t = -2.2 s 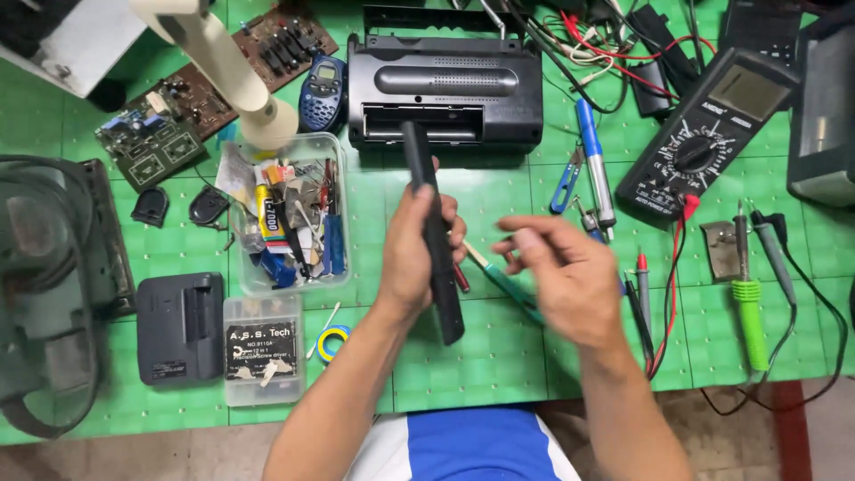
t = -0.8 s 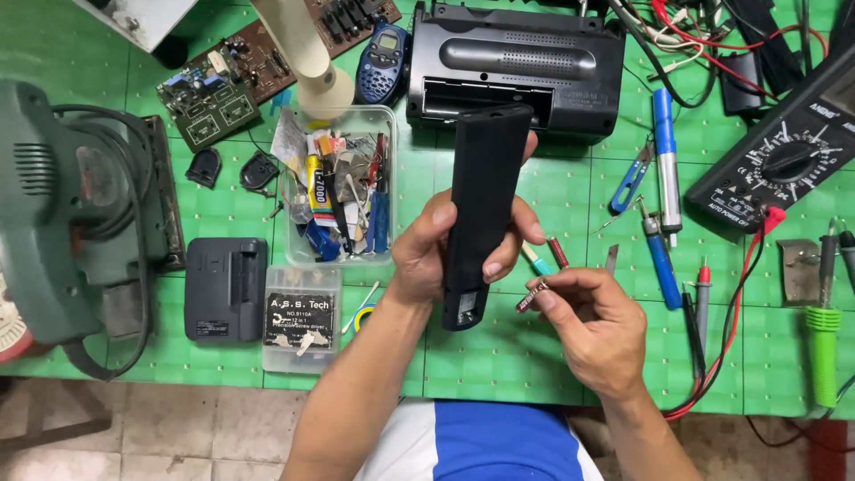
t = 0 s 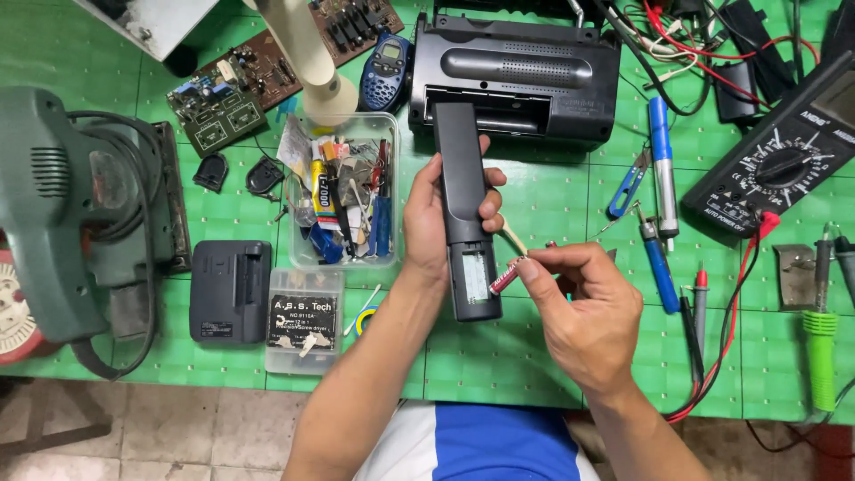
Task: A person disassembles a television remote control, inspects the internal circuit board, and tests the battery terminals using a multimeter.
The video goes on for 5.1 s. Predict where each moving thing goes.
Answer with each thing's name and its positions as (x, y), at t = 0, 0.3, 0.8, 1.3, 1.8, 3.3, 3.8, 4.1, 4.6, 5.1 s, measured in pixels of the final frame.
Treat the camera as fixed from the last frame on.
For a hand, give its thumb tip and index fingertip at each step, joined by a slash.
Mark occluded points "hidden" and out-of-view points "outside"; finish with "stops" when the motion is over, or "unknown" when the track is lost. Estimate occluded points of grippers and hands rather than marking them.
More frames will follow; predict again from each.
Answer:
red AAA battery: (505, 279) (499, 276) (479, 280) (470, 285) (470, 288) (467, 286) (470, 286) stops
red AAA battery: (550, 247) hidden hidden hidden hidden (549, 275) (483, 287) (480, 286) (482, 288) (484, 294)
right hand: (524, 260)/(534, 255) (518, 256)/(527, 252) (491, 261)/(497, 256) (488, 263)/(473, 257) (485, 275)/(472, 271) (551, 297)/(563, 278) (466, 314)/(489, 307) (487, 318)/(482, 301) (483, 318)/(512, 265) (487, 320)/(488, 276)

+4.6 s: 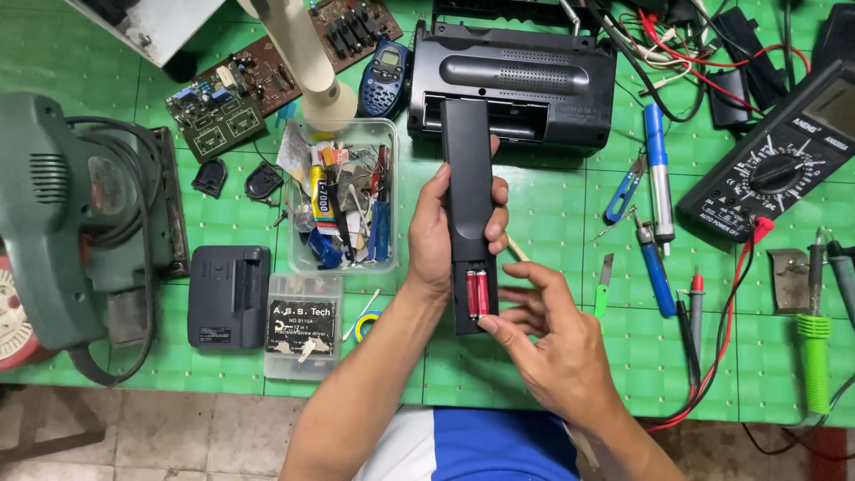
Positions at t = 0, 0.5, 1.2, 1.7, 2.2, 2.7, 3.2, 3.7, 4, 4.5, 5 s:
black TV remote control: (470, 215) (469, 218) (472, 218) (472, 215) (478, 220) (482, 224) (490, 227) (498, 228) (485, 225) (491, 230) (506, 279)
red AAA battery: (472, 294) (472, 297) (474, 298) (474, 294) (478, 300) (481, 309) (489, 314) (492, 314) (491, 311) (493, 315) (502, 344)
red AAA battery: (482, 294) (484, 300) (486, 301) (486, 296) (488, 299) (491, 308) (496, 312) (499, 313) (499, 310) (504, 312) (512, 344)
left hand: (448, 169)/(495, 141) (446, 169)/(495, 141) (450, 171)/(499, 141) (450, 169)/(495, 142) (459, 176)/(503, 148) (459, 174)/(523, 165) (473, 208)/(534, 221) (484, 215)/(534, 227) (467, 199)/(522, 215) (466, 187)/(532, 201) (512, 267)/(495, 222)
right hand: (483, 323)/(511, 271) (487, 325)/(488, 282) (490, 332)/(490, 283) (489, 322)/(490, 281) (491, 319)/(495, 281) (510, 297)/(504, 271) (509, 297)/(514, 287) (503, 294)/(502, 285) (502, 289)/(494, 268) (505, 317)/(498, 293) (513, 350)/(509, 326)

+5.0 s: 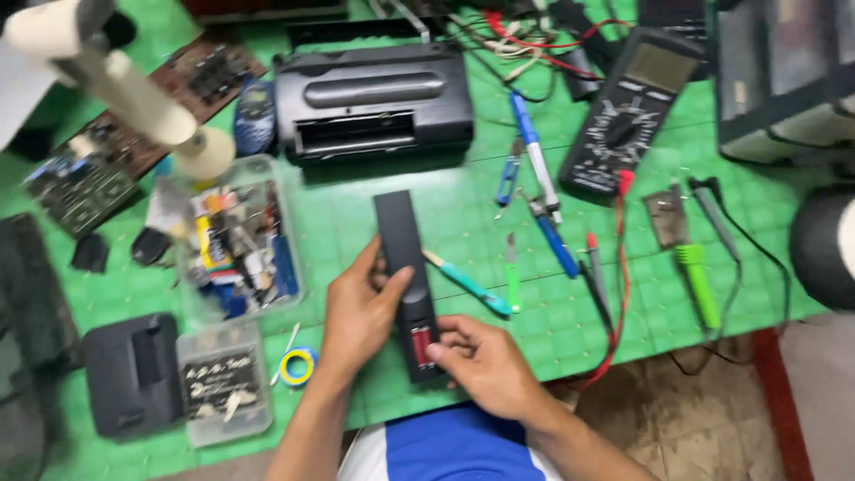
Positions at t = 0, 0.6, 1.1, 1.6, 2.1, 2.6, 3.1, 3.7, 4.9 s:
black multimeter with rotary dial: (621, 130) (621, 130) (609, 133) (612, 132) (616, 132) (621, 127) (620, 128) (619, 129) (580, 134)
left hand: (408, 272)/(385, 233) (389, 280)/(357, 244) (388, 281)/(350, 240) (384, 278)/(351, 243) (385, 277)/(350, 240) (385, 278)/(349, 239) (385, 277)/(349, 239) (384, 277)/(348, 239) (374, 275)/(342, 242)
right hand: (430, 350)/(424, 328) (613, 151)/(630, 130) (659, 139)/(631, 136) (637, 130)/(635, 134) (607, 132)/(642, 141) (608, 133)/(647, 149) (610, 128)/(637, 154) (612, 128)/(625, 155) (578, 293)/(610, 293)

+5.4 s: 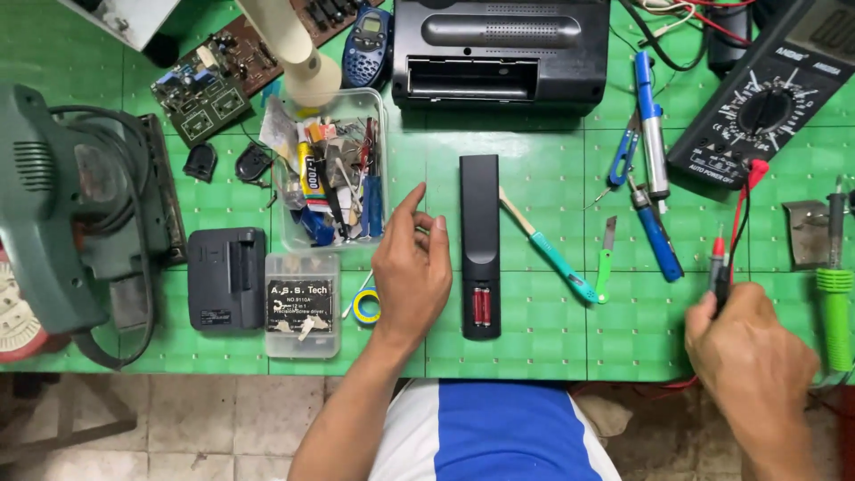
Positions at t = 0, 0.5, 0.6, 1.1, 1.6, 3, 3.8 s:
red and grey test probe: (716, 270) (564, 341) (530, 347) (474, 362) (406, 333) (439, 325) (461, 332)
black test probe: (721, 291) (591, 362) (556, 367) (558, 368) (574, 333) (531, 317) (557, 326)
left hand: (436, 221)/(422, 187) (535, 383)/(552, 362) (524, 374)/(542, 349) (490, 349)/(473, 336) (426, 326)/(434, 311) (468, 313)/(463, 298) (487, 319)/(483, 301)
right hand: (706, 302)/(743, 314) (581, 379)/(590, 374) (549, 387)/(556, 384) (560, 380)/(559, 364) (580, 331)/(571, 301) (524, 313)/(515, 302) (532, 312)/(521, 300)

